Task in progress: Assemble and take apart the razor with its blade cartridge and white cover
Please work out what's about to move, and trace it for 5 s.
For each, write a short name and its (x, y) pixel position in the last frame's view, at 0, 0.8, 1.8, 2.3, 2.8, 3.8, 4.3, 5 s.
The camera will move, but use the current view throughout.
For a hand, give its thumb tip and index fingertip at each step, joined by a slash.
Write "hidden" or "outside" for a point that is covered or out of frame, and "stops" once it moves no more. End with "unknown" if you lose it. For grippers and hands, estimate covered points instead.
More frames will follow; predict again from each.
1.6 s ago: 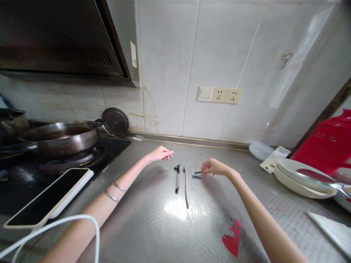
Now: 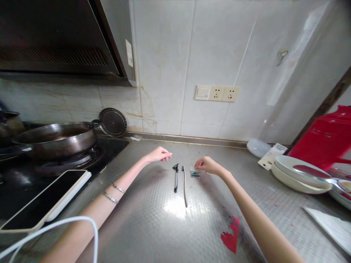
black and silver razor handle: (176, 179) (176, 180) (229, 182) (231, 184) (233, 188) stops
white toothbrush: (184, 186) (184, 186) (185, 186) (188, 184) (204, 177) (247, 191) (245, 191) (244, 194)
green blade cartridge in clear wrapper: (195, 173) (195, 173) (195, 173) (195, 173) (195, 173) (195, 172) (195, 171) (204, 174)
black razor head cartridge: (175, 166) (175, 167) (222, 169) stops
left hand: (173, 154)/(171, 161) (176, 155)/(174, 161) (188, 186)/(182, 191) (188, 191)/(184, 192) (203, 183)/(199, 190) (198, 177)/(194, 165) (197, 178)/(192, 168) (205, 182)/(200, 171)
right hand: (197, 168)/(196, 170) (177, 180)/(178, 181) (231, 183)/(234, 191) (232, 184)/(237, 192) (218, 174)/(220, 183) (243, 184)/(247, 190) (240, 186)/(244, 191) (238, 179)/(235, 176)

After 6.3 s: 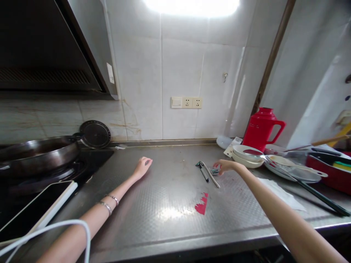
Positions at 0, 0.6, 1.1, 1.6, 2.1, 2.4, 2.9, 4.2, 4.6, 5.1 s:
black and silver razor handle: (203, 172) (203, 172) (203, 172) (203, 172) (203, 172) (203, 172) (203, 172) (203, 172) (198, 165) (174, 160)
black razor head cartridge: (198, 164) (198, 164) (198, 164) (198, 164) (198, 164) (198, 164) (198, 164) (198, 164) (193, 157) (169, 152)
left hand: (151, 160)/(152, 162) (144, 162)/(144, 168) (146, 166)/(146, 171) (145, 168)/(145, 172) (146, 168)/(146, 172) (146, 168)/(146, 172) (147, 168)/(146, 172) (146, 168)/(145, 173) (147, 167)/(145, 173) (172, 156)/(169, 167)
right hand: (220, 175)/(213, 169) (208, 161)/(207, 159) (177, 171)/(179, 173) (176, 170)/(178, 175) (176, 171)/(178, 175) (176, 170)/(178, 174) (176, 170)/(178, 175) (205, 177)/(208, 180) (200, 169)/(203, 175) (175, 165)/(177, 169)

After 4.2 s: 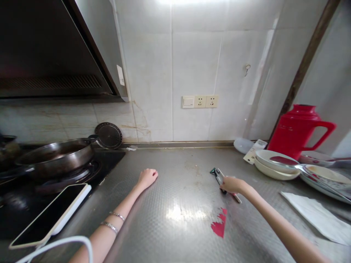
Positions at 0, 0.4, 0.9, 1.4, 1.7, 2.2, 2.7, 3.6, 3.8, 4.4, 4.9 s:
black and silver razor handle: (219, 181) (214, 173) (186, 167) (177, 174) (161, 176) (162, 177) (161, 176) (162, 173) (164, 173) (166, 175) (167, 178)
white toothbrush: (230, 191) (230, 191) (230, 191) (230, 191) (230, 191) (230, 191) (227, 185) (177, 181) stops
black razor head cartridge: (213, 171) (208, 163) (180, 156) (174, 162) (160, 166) (162, 166) (161, 166) (162, 167) (163, 167) (165, 167) (166, 168)
left hand: (157, 172)/(155, 178) (157, 171)/(155, 177) (184, 162)/(181, 174) (177, 170)/(175, 177) (162, 174)/(160, 178) (166, 174)/(161, 177) (163, 176)/(160, 180) (165, 176)/(162, 178) (165, 176)/(163, 178) (167, 177)/(164, 179) (169, 178)/(165, 181)
right hand: (222, 187)/(226, 191) (217, 178)/(219, 184) (187, 173)/(190, 177) (183, 178)/(190, 180) (217, 175)/(221, 181) (230, 182)/(233, 187) (229, 186)/(234, 193) (178, 183)/(180, 185) (179, 183)/(181, 184) (180, 181)/(183, 183) (212, 176)/(209, 173)

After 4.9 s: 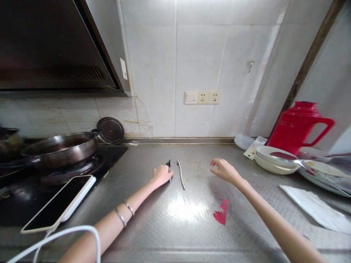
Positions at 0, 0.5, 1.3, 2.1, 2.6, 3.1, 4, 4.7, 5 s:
black and silver razor handle: (169, 171) (169, 172) (169, 172) (169, 172) (169, 172) (169, 172) (169, 172) (162, 158) (161, 159)
green blade cartridge in clear wrapper: (233, 174) (233, 174) (208, 168) (189, 170) stops
black razor head cartridge: (168, 162) (168, 162) (168, 162) (168, 162) (168, 162) (168, 162) (168, 162) (165, 148) (165, 153)
left hand: (172, 171)/(168, 174) (160, 162)/(157, 167) (156, 163)/(155, 167) (151, 161)/(150, 166) (148, 160)/(146, 167) (152, 165)/(151, 169) (174, 170)/(166, 172) (165, 152)/(166, 156) (164, 154)/(167, 157)
right hand: (214, 169)/(211, 167) (242, 179)/(233, 168) (215, 172)/(206, 160) (198, 171)/(189, 158) (217, 164)/(220, 170) stops

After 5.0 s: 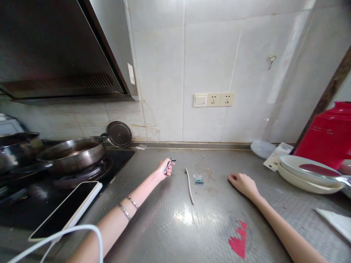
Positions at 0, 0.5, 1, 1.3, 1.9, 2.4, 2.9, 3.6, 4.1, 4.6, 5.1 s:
black and silver razor handle: (168, 167) (169, 171) (169, 170) (171, 170) (171, 171) (176, 169) (179, 171) (174, 169) (174, 170) (178, 172) (177, 170)
white toothbrush: (189, 186) (189, 186) (189, 186) (189, 186) (189, 186) (189, 186) (189, 186) (189, 186) (189, 186) (189, 186) (191, 175)
black razor head cartridge: (173, 160) (173, 163) (174, 163) (175, 165) (175, 165) (177, 161) (179, 163) (177, 164) (174, 168) (171, 172) hidden
left hand: (171, 161)/(175, 165) (171, 165)/(174, 169) (172, 162)/(174, 170) (173, 165)/(174, 172) (174, 164)/(173, 173) (176, 164)/(176, 175) (179, 167)/(179, 179) (173, 166)/(175, 177) (174, 166)/(176, 178) (179, 169)/(180, 181) (177, 168)/(181, 178)
right hand: (230, 177)/(234, 184) (230, 177)/(235, 184) (230, 177)/(235, 184) (230, 177)/(234, 184) (230, 177)/(234, 184) (199, 165)/(196, 168) (179, 161)/(180, 168) (177, 166)/(175, 168) (187, 170)/(185, 165) (189, 183)/(188, 173) (193, 176)/(192, 167)

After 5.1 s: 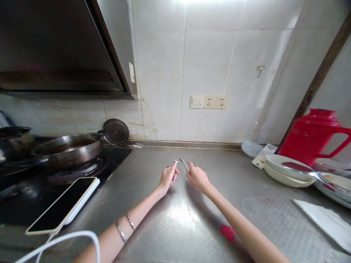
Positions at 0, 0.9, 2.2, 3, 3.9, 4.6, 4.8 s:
black and silver razor handle: (175, 167) (181, 159) (183, 158) (183, 157) stops
white toothbrush: (188, 171) (201, 142) (199, 145) (196, 146) (197, 146) stops
left hand: (175, 164)/(178, 174) (186, 157)/(182, 156) stops
right hand: (190, 172)/(188, 164) (202, 143)/(199, 145) (200, 147)/(198, 147) stops

